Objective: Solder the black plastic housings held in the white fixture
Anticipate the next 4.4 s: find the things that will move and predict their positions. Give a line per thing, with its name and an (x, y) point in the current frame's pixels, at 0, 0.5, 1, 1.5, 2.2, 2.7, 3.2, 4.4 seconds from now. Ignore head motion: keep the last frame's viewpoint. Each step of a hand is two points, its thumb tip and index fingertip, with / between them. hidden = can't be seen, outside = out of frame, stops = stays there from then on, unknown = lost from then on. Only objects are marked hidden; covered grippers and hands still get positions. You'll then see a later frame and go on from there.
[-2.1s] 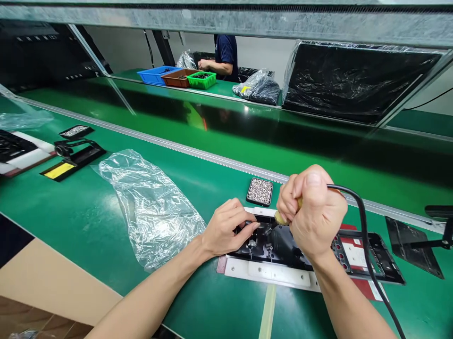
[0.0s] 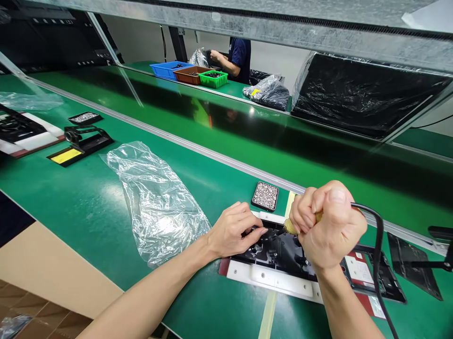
right hand: (331, 182)/(320, 215) (334, 183)/(324, 217) (333, 186)/(323, 217) (338, 188)/(326, 219) (335, 189)/(324, 222) stops

